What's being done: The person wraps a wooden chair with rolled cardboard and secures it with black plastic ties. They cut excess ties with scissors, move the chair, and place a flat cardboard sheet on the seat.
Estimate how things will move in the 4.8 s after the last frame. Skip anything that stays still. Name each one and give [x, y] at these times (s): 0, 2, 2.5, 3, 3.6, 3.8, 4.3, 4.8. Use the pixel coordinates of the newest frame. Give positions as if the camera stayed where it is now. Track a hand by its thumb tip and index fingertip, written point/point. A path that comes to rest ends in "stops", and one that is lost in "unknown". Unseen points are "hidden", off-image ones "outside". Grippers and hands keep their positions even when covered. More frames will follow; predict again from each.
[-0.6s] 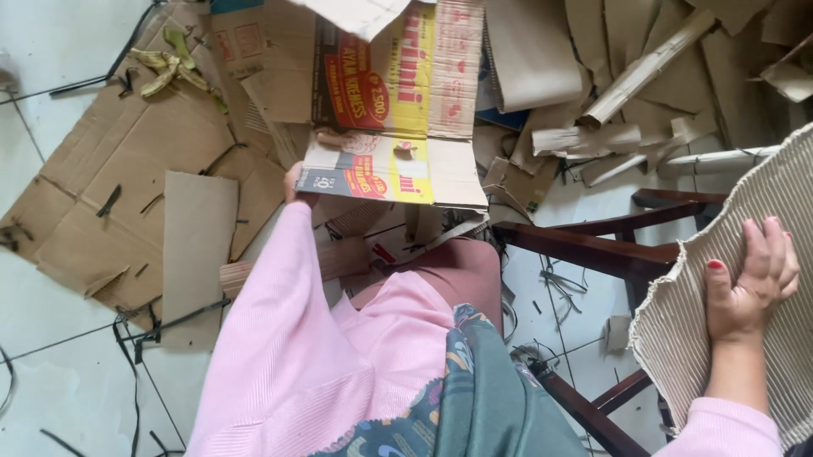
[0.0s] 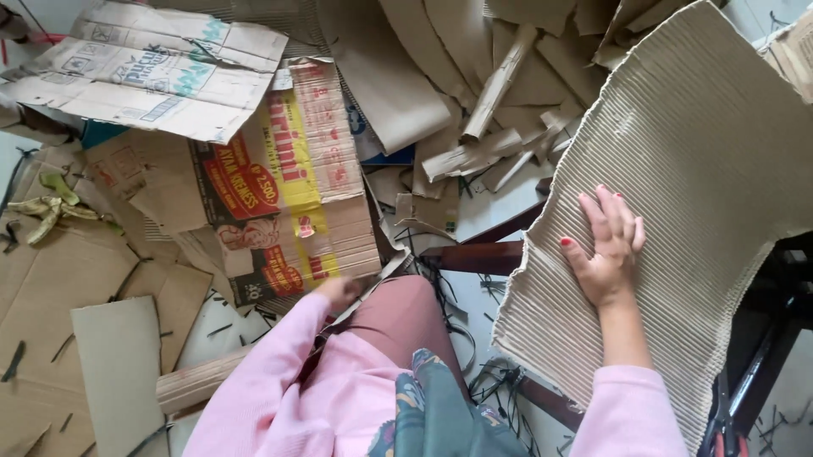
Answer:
smooth-faced plain cardboard sheet: [533, 83] [521, 63] [539, 53] [504, 29] [440, 63] [433, 30] [404, 93] [632, 308]
left hand: [358, 298]/[361, 290] [494, 101]/[481, 98] [529, 108]/[522, 116] [483, 107]/[476, 119] [396, 158]/[392, 156] [366, 132]/[370, 127] [443, 118]/[452, 101] [714, 437]/[698, 428]

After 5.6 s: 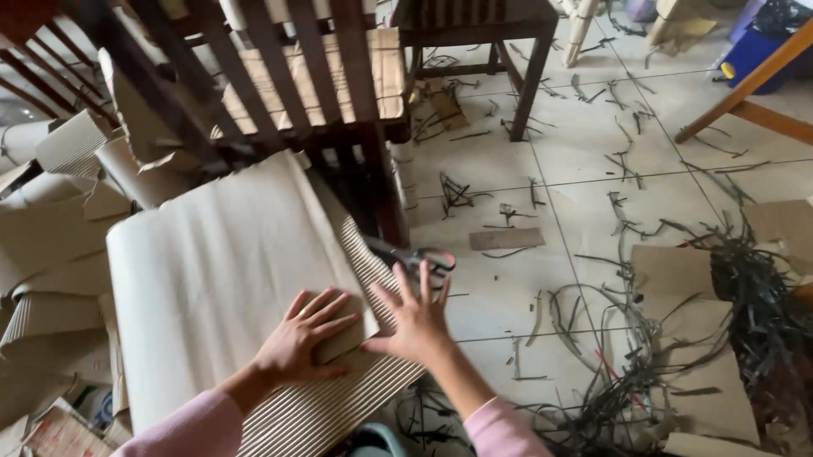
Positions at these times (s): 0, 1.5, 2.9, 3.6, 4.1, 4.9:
smooth-faced plain cardboard sheet: [235, 279] [192, 298] [241, 254] [231, 251] [225, 253] [199, 271]
scissors with black and red handles: [413, 260] [413, 260] [413, 260] [413, 260] [407, 249] [342, 305]
left hand: [349, 372]/[358, 316] [245, 331]/[217, 283] [236, 366]/[254, 321] [232, 351]/[254, 313] [227, 346]/[253, 308] [208, 363]/[224, 329]
right hand: [361, 345]/[374, 281] [373, 301]/[389, 275] [340, 286]/[369, 267] [341, 284]/[372, 255] [391, 279]/[382, 261] [318, 345]/[336, 302]

